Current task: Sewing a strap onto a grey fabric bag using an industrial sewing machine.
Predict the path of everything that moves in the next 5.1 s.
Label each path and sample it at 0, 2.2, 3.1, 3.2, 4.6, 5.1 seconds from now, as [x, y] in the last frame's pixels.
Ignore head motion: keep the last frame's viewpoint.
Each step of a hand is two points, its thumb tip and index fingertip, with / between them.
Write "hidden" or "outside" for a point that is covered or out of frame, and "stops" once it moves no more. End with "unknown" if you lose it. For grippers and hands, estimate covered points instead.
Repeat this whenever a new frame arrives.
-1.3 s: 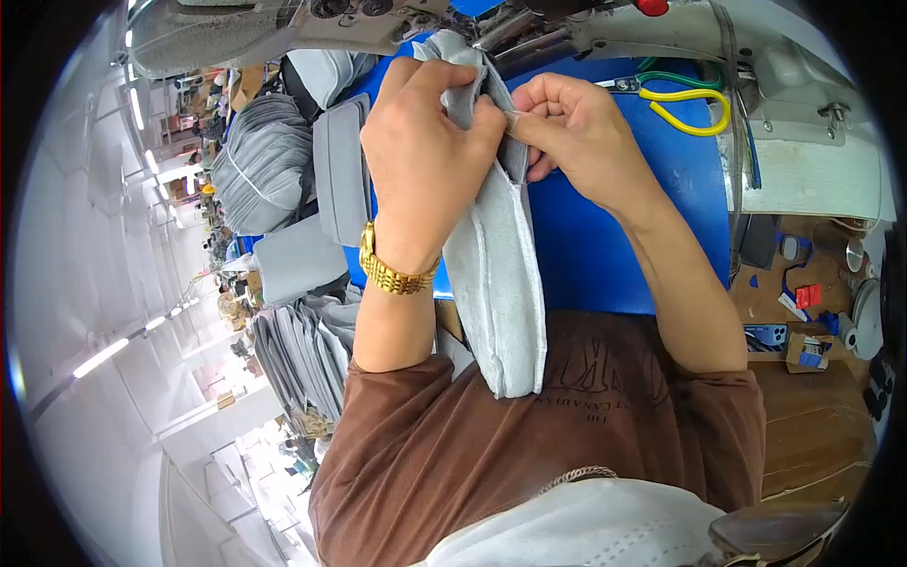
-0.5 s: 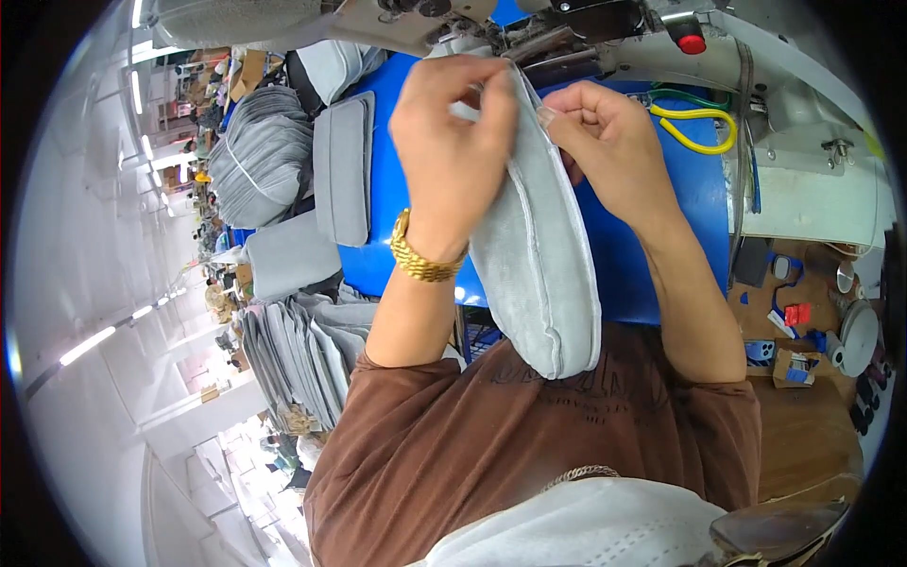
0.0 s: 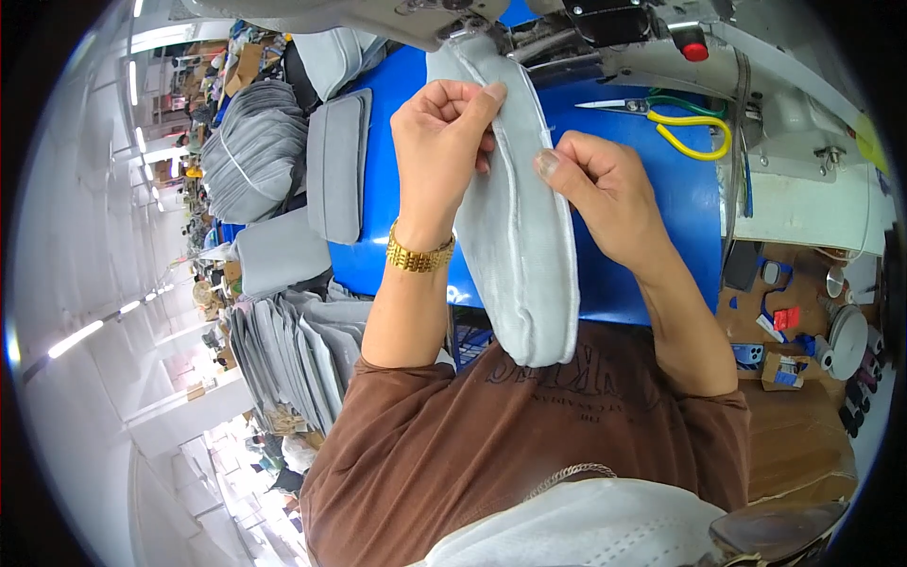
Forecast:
grey padded fabric bag with bound edges: [516, 206] [485, 74] [485, 49] [488, 55] [314, 154] outside
left hand: [499, 87]/[485, 105] [559, 82]/[527, 42] [561, 99]/[561, 56] [563, 118]/[569, 77] [302, 227]/[289, 199] [340, 24]/[353, 38]

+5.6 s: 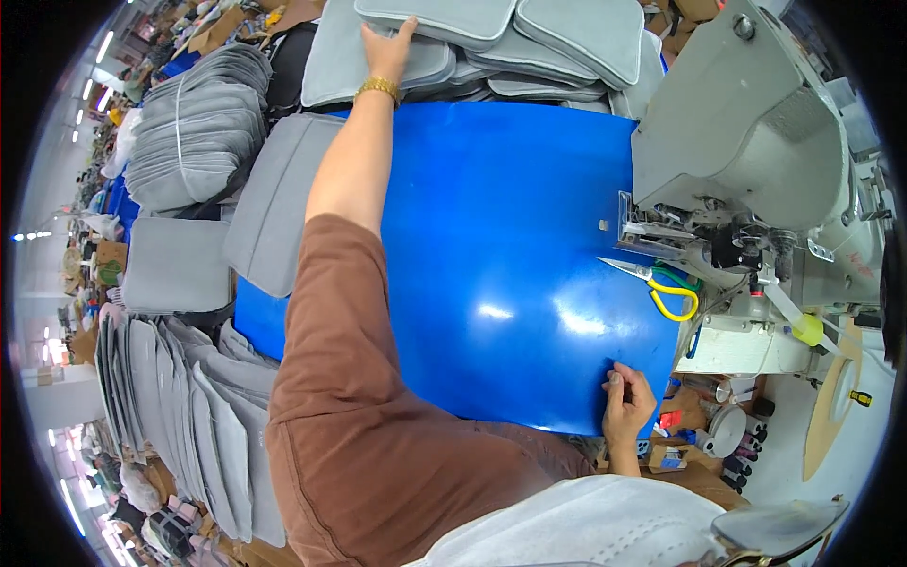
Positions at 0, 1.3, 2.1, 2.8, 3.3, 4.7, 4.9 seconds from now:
grey padded fabric bag with bound edges: [437, 17] [391, 66] [391, 66] hidden hidden hidden hidden
grey fabric panel with logo: hidden hidden hidden [466, 272] [474, 291] [504, 337] [504, 337]
left hand: [419, 25]/[377, 20] [449, 294]/[430, 264] [156, 372]/[153, 363] [388, 280]/[408, 265] [553, 214]/[551, 178] [603, 260]/[610, 231] [616, 289]/[631, 264]
right hand: [616, 374]/[614, 367] [625, 341]/[625, 328] [629, 329]/[628, 315] [676, 437]/[684, 424] [685, 524]/[681, 524] unknown

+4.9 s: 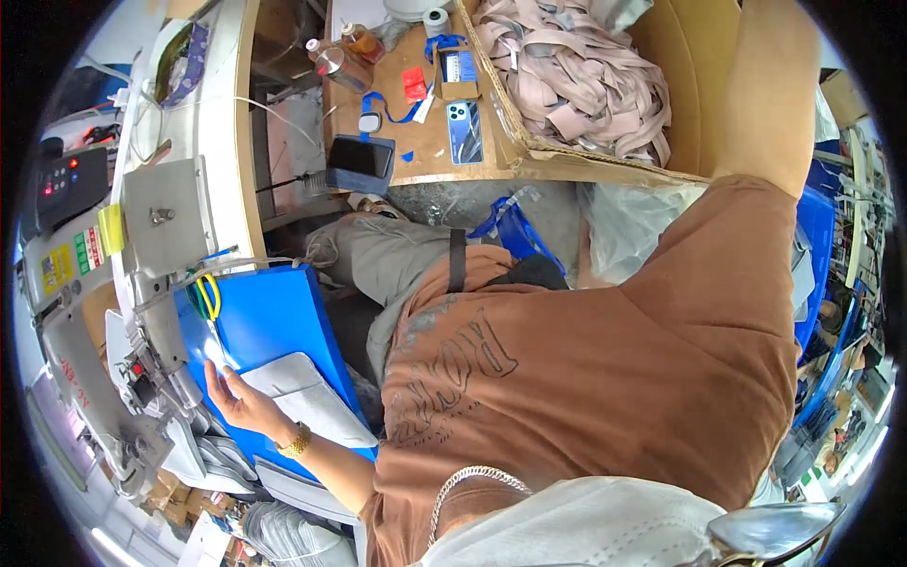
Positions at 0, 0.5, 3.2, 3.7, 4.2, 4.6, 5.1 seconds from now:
grey fabric strap loop with zipper: hidden hidden [242, 419] [290, 410] [327, 347] [312, 426] [271, 431]
left hand: [221, 372]/[207, 364] [184, 270]/[108, 257] [177, 432]/[140, 433] [275, 491]/[256, 493] [331, 448]/[357, 430] [309, 503]/[287, 494] [325, 504]/[322, 489]

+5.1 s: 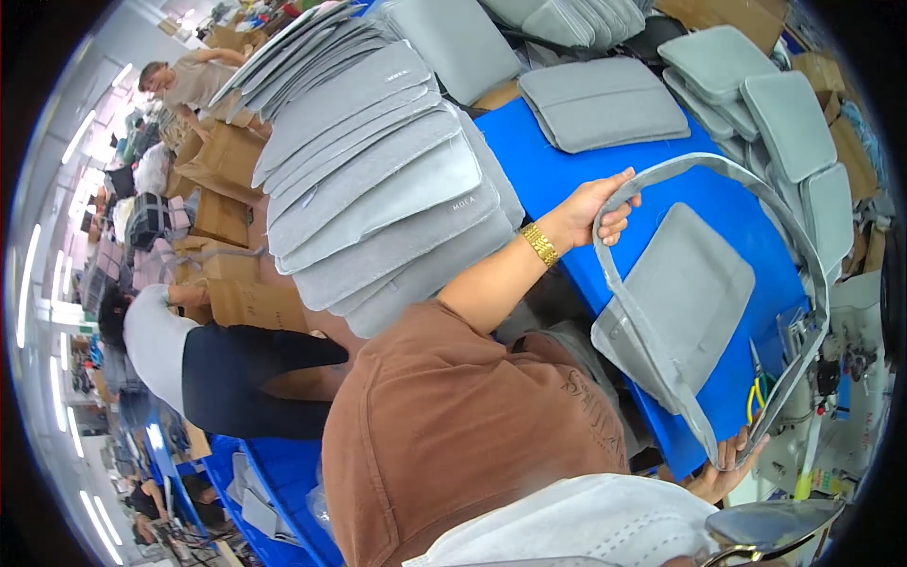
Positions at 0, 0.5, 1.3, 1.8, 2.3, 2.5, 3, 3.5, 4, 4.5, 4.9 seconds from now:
grey fabric panel with logo: [677, 302] [677, 302] [659, 307] [652, 307] [664, 312] [663, 311] [660, 311] [661, 316] [682, 330] [712, 325] [715, 314]
grey fabric strap loop with zipper: [709, 298] [698, 297] [669, 318] [676, 333] [689, 337] [688, 337] [688, 340] [688, 344] [717, 349] [746, 350] [737, 338]
left hand: [621, 171]/[634, 205] [687, 213]/[692, 211] [710, 330]/[712, 320] [732, 334]/[730, 328] [740, 323]/[739, 314] [739, 325]/[739, 320] [733, 324]/[731, 317] [731, 328]/[730, 319] [762, 320]/[759, 310] [785, 295]/[791, 295] [793, 276]/[807, 282]
right hand: [762, 438]/[758, 409] [711, 331]/[720, 311] [689, 343]/[682, 344] [696, 344]/[693, 350] [710, 349]/[706, 358] [706, 351]/[701, 360] [706, 349]/[699, 357] [709, 352]/[702, 358] [730, 351]/[722, 353] [765, 346]/[754, 349] [778, 332]/[765, 326]

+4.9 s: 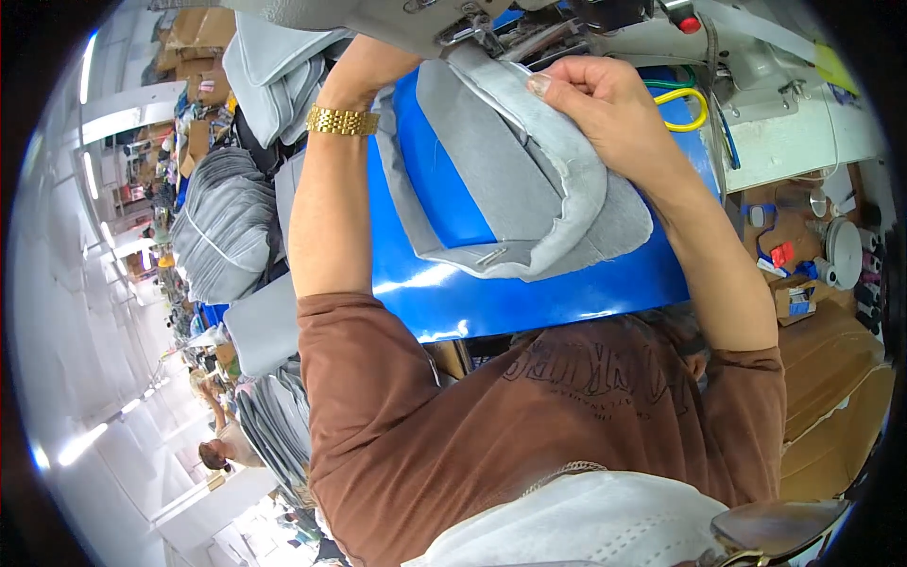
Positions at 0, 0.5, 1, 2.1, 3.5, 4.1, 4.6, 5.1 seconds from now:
grey fabric panel with logo: [517, 170] [558, 175] [553, 166] [520, 142] [468, 157] [549, 209] [526, 179] [470, 186]
grey fabric strap loop with zipper: [546, 156] [505, 151] [506, 185] [498, 163] [495, 180] [502, 199] [487, 199] [520, 199]
left hand: [458, 25]/outside [503, 154]/[528, 120] [516, 160]/[515, 119] [515, 128]/[500, 70] [518, 142]/[510, 96] [505, 135]/[492, 93] [507, 232]/[509, 195] [540, 243]/[551, 188]
right hand: [534, 86]/[531, 97] [547, 117]/[527, 104] [542, 145]/[525, 111] [514, 111]/[519, 117] [502, 117]/[518, 125] [525, 142]/[564, 144] [567, 214]/[625, 219] [552, 211]/[566, 234]

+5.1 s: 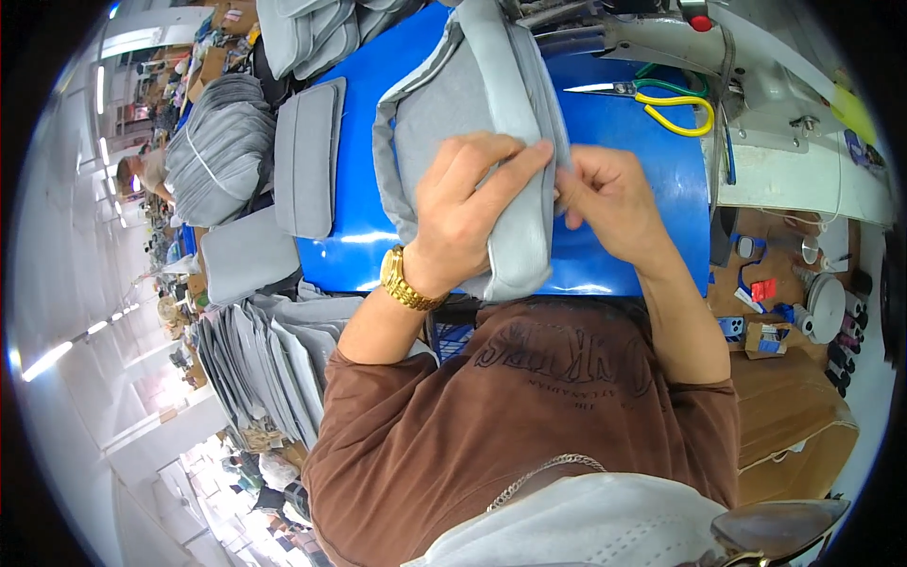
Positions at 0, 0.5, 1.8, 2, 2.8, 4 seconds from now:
grey fabric panel with logo: [468, 135] [443, 76] [500, 187] [534, 198] [528, 206] [501, 102]
grey fabric strap loop with zipper: [513, 156] [499, 116] [507, 188] [509, 189] [553, 181] [514, 130]
left hand: [524, 202]/[545, 149] [516, 114]/[530, 68] [514, 91]/[517, 46] [521, 101]/[515, 49] [523, 93]/[525, 50] [522, 149]/[536, 98]
right hand: [542, 174]/[552, 201] [528, 90]/[547, 118] [523, 69]/[549, 90] [520, 111]/[560, 124] [548, 113]/[578, 123] [538, 130]/[552, 148]

